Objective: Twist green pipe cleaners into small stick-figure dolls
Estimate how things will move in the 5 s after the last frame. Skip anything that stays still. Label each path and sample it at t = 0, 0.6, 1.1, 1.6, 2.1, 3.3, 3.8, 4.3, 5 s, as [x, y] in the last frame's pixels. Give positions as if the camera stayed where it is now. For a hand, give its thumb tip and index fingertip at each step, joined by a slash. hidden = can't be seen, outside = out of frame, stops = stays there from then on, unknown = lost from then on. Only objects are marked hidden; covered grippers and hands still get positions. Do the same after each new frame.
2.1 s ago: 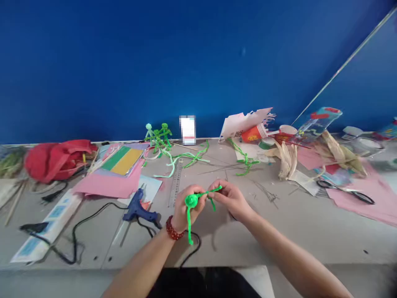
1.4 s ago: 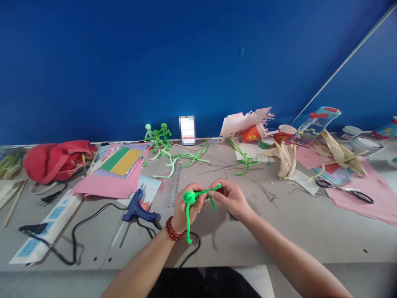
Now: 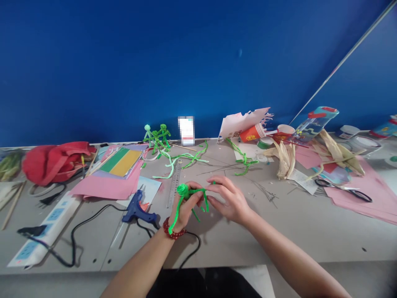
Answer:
green pipe-cleaner stick-figure doll: [187, 195] [188, 193] [192, 197] [192, 196] [189, 192] [187, 190] [188, 193] [195, 203] [191, 194]
left hand: [200, 191]/[200, 191] [204, 190]/[203, 192] [208, 196]/[206, 198] [207, 195]/[206, 198] [206, 194]/[203, 199] [202, 187]/[201, 190] [204, 191]/[203, 190] [207, 195]/[210, 196] [207, 194]/[205, 195]
right hand: [210, 196]/[205, 190] [209, 202]/[204, 193] [212, 199]/[212, 199] [219, 186]/[220, 189] [214, 194]/[211, 193] [212, 193]/[207, 183] [209, 198]/[206, 192] [209, 194]/[215, 196] [211, 199]/[208, 192]

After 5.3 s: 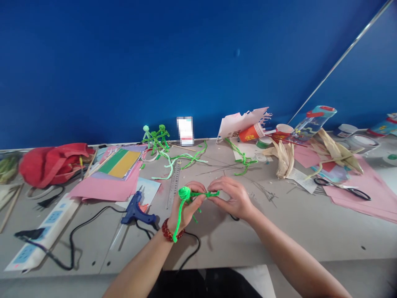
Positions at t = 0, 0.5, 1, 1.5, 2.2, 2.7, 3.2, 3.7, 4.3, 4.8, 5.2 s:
green pipe-cleaner stick-figure doll: [188, 196] [188, 200] [184, 192] [185, 192] [193, 207] [185, 193] [187, 196] [184, 196] [186, 195] [186, 199] [187, 203]
left hand: [204, 194]/[204, 196] [201, 194]/[202, 194] [199, 188]/[198, 189] [200, 188]/[199, 190] [207, 200]/[209, 200] [200, 191]/[199, 193] [203, 194]/[200, 195] [200, 192]/[198, 193] [202, 193]/[202, 194] [199, 193]/[201, 194] [199, 194]/[201, 194]
right hand: [210, 197]/[209, 193] [208, 196]/[210, 199] [213, 193]/[208, 184] [209, 197]/[205, 191] [211, 192]/[215, 196] [211, 196]/[207, 192] [210, 195]/[208, 192] [211, 193]/[210, 184] [210, 196]/[209, 192] stops

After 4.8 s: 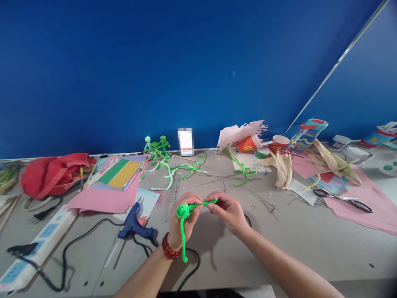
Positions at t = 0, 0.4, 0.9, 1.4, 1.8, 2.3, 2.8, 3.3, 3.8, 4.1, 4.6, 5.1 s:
green pipe-cleaner stick-figure doll: [185, 211] [187, 216] [189, 219] [184, 211] [181, 207] [184, 203] [185, 206] [186, 213] [187, 213] [184, 211] stops
right hand: [207, 206]/[207, 204] [207, 206]/[206, 204] [208, 204]/[208, 208] [207, 203]/[208, 210] [204, 210]/[208, 214] [209, 209]/[203, 205] [208, 209]/[209, 208] [208, 206]/[209, 205] [208, 205]/[210, 206] [208, 207]/[210, 207] [213, 201]/[213, 202] [214, 200]/[214, 205]

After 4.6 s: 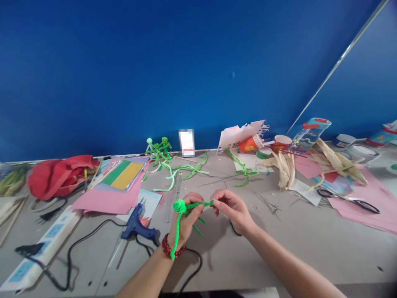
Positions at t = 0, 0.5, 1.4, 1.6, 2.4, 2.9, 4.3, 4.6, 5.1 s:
right hand: [215, 201]/[214, 203] [215, 200]/[215, 205] [212, 207]/[215, 207] [211, 208]/[215, 208] [214, 205]/[214, 206] [212, 205]/[213, 207] [212, 210]/[207, 209] [213, 209]/[208, 212] [212, 212]/[212, 213]

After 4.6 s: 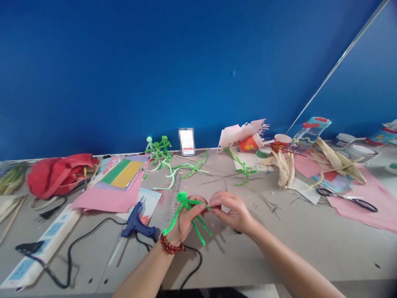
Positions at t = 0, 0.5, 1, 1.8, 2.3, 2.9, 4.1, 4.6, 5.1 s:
green pipe-cleaner stick-figure doll: [186, 203] [185, 203] [185, 204] [185, 202] [184, 203] [184, 218] [182, 203] stops
right hand: [213, 208]/[208, 210] [212, 210]/[212, 212] [213, 210]/[213, 214] [213, 207]/[211, 203] [212, 204]/[213, 207] [210, 205]/[212, 210] [210, 206]/[208, 205] stops

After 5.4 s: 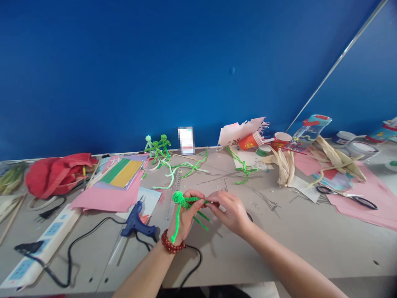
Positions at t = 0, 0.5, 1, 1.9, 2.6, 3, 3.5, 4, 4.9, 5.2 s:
left hand: [203, 200]/[201, 198] [203, 201]/[201, 198] [203, 202]/[202, 199] [203, 204]/[202, 201] stops
right hand: [210, 204]/[206, 203] [211, 206]/[205, 205] [211, 204]/[208, 205] [209, 204]/[210, 205] [212, 210]/[205, 207] [212, 213]/[207, 210] [211, 214]/[209, 212] [212, 209]/[208, 208] [211, 208]/[209, 210] [208, 208]/[212, 208]

